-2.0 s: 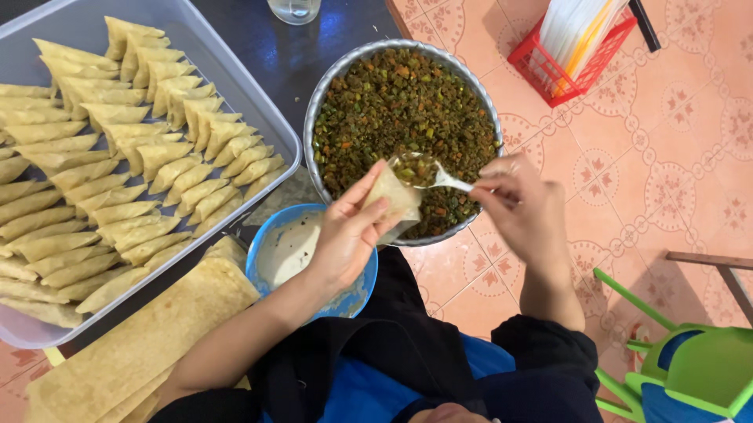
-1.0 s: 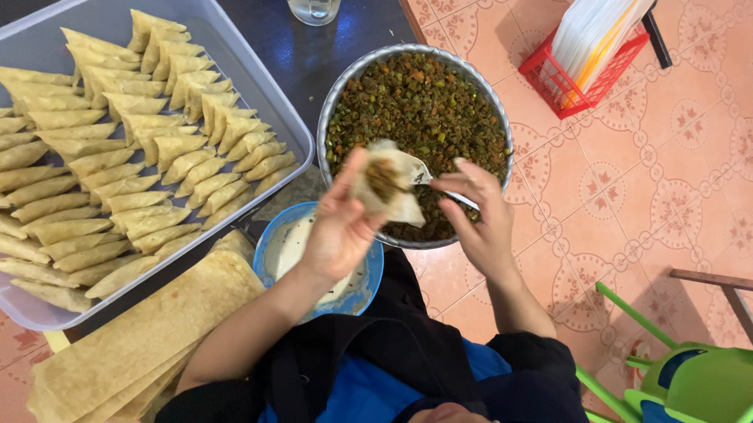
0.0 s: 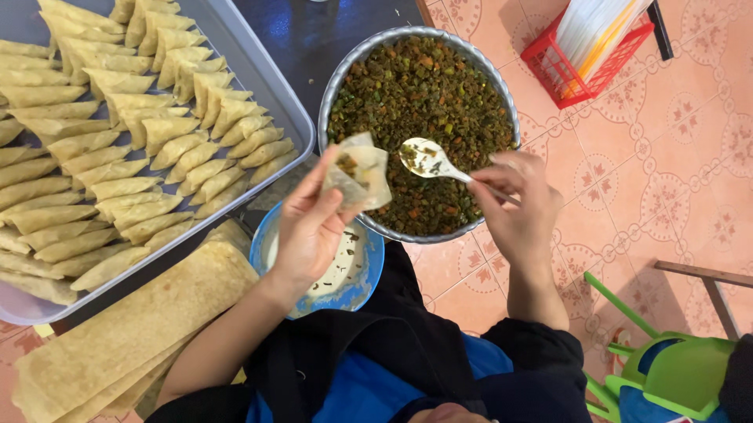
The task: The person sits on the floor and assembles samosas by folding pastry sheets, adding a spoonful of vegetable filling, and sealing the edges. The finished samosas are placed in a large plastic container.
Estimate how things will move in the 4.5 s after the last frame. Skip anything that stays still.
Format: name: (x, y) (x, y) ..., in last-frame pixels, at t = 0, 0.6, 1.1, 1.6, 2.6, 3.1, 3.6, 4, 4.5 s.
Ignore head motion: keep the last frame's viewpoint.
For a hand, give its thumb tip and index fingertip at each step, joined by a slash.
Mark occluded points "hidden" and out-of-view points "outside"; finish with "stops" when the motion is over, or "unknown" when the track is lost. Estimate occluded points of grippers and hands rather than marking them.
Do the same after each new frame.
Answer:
metal spoon: (449, 170) (429, 163) stops
filled pastry samosa: (358, 174) (378, 196) (359, 189) (321, 231) (320, 224) (253, 241) (282, 255) (299, 260) (313, 263)
left hand: (339, 193)/(334, 149) (357, 211)/(361, 172) (342, 204)/(338, 159) (314, 219)/(311, 191) (303, 258)/(300, 227) (240, 255)/(257, 243) (265, 263)/(286, 262) (278, 274)/(291, 245) (304, 287)/(325, 266)
right hand: (471, 180)/(494, 162) (427, 255)/(443, 177) (432, 229)/(426, 170) (359, 278)/(359, 262) (321, 235)/(331, 175) (352, 230)/(305, 225) (352, 224)/(323, 236) (329, 223)/(336, 186) (352, 265)/(328, 200)

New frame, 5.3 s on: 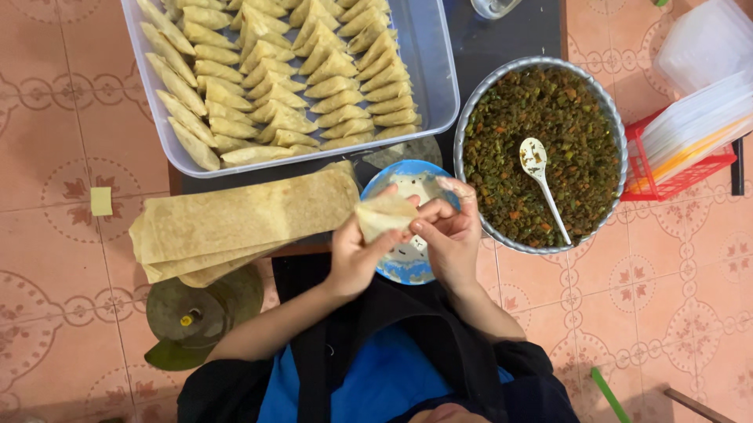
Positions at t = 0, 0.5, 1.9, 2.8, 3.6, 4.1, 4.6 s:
filled pastry samosa: (385, 219) (385, 227) hidden hidden (268, 30) outside outside
left hand: (392, 231)/(390, 194) (394, 243)/(396, 204) (258, 86)/(253, 101) outside outside (188, 8)/outside unknown
right hand: (418, 222)/(443, 179) (437, 223)/(410, 217) (444, 195)/(456, 167) (432, 185)/(441, 159) (301, 16)/outside outside outside

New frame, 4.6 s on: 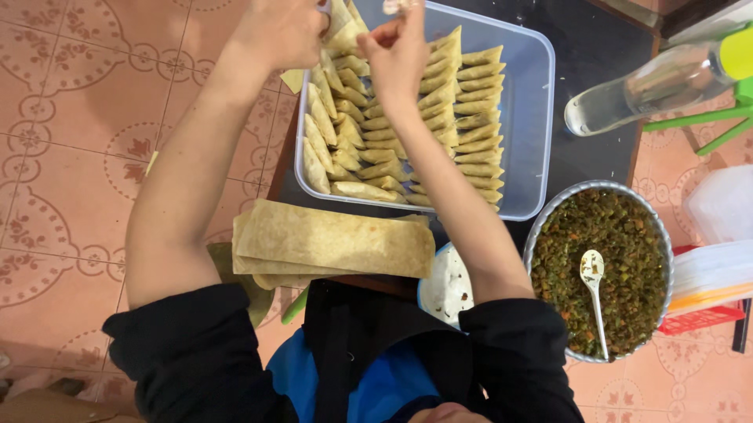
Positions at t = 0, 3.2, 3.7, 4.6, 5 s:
thin pastry sheet: (335, 240) (335, 240) (335, 240) (349, 240) (355, 248)
right hand: (356, 19)/outside outside (433, 190)/(451, 164) (371, 280)/(388, 234) (342, 262)/(365, 222)

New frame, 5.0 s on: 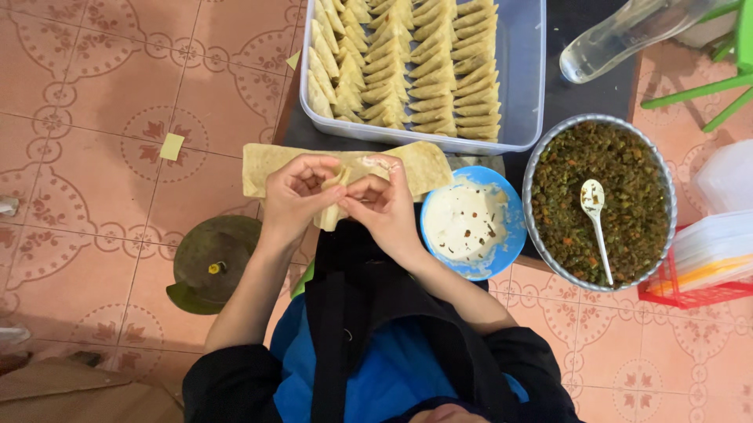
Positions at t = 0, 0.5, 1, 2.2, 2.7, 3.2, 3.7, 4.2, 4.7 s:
thin pastry sheet: (359, 182) (361, 183) (354, 188) (412, 216) (454, 212) (458, 235) (459, 243) (470, 230) (461, 234)
left hand: (340, 190)/(334, 165) (340, 189)/(340, 173) (325, 200)/(320, 161) (407, 150)/(441, 181) (431, 231)/(442, 210) (431, 242)/(453, 216) (422, 245)/(434, 232) (436, 227)/(454, 198) (440, 203)/(442, 148)
right hand: (347, 198)/(368, 159) (349, 205)/(372, 163) (368, 196)/(386, 164) (432, 285)/(422, 268) (482, 206)/(516, 164) (498, 219)/(525, 188) (501, 213)/(529, 180) (450, 236)/(481, 194) (469, 231)/(479, 197)

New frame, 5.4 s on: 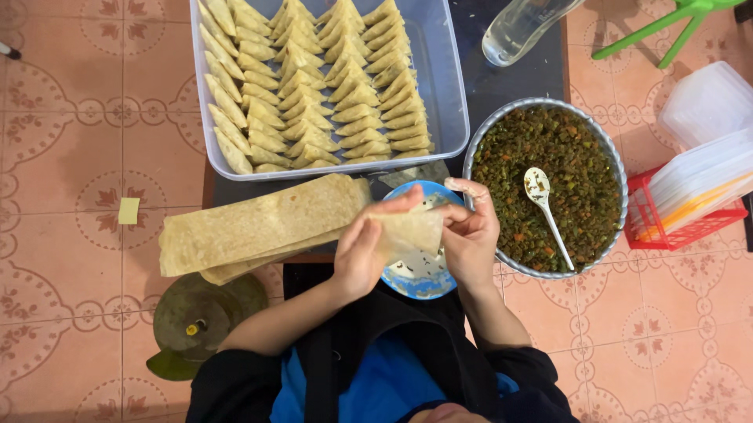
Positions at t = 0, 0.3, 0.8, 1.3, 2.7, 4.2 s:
metal spoon: (546, 211) (546, 211) (546, 211) (546, 211) (537, 211) (572, 232)
thin pastry sheet: (407, 231) (402, 220) (405, 211) (439, 252) (405, 212) (510, 215)
left hand: (372, 224)/(404, 203) (377, 207)/(400, 194) (377, 190)/(397, 187) (408, 240)/(422, 224) (390, 226)/(387, 187) (491, 209)/(502, 184)
right hand: (430, 221)/(453, 183) (438, 217)/(478, 187) (441, 252)/(472, 196) (461, 231)/(490, 201) (562, 231)/(555, 211) (580, 255)/(598, 249)

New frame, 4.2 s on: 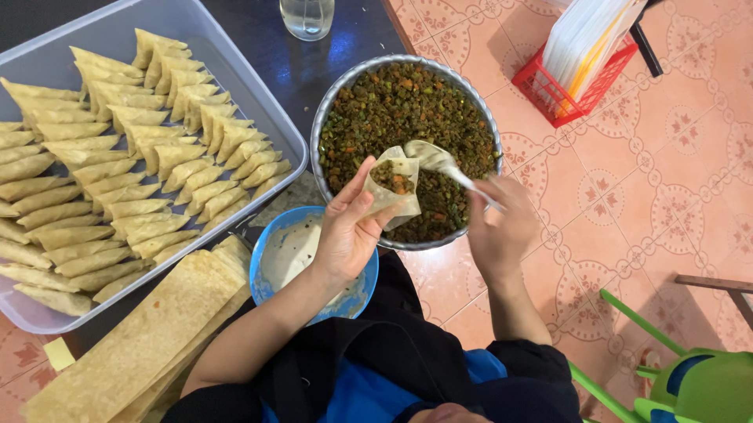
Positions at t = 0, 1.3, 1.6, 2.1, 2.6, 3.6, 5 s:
metal spoon: (456, 175) (415, 181) stops
thin pastry sheet: (392, 188) (402, 217) (382, 208) (365, 239) (377, 224) (306, 270) (298, 258)
left hand: (368, 195)/(372, 159) (382, 222)/(392, 188) (375, 217)/(375, 180) (352, 215)/(366, 180) (315, 248)/(325, 238) (300, 282)/(305, 252) (300, 275)/(274, 246)
right hand: (474, 192)/(482, 184) (431, 240)/(427, 203) (421, 235)/(431, 188) (395, 257)/(381, 245) (371, 248)/(398, 191) (338, 228)/(305, 229) (328, 261)/(340, 207)

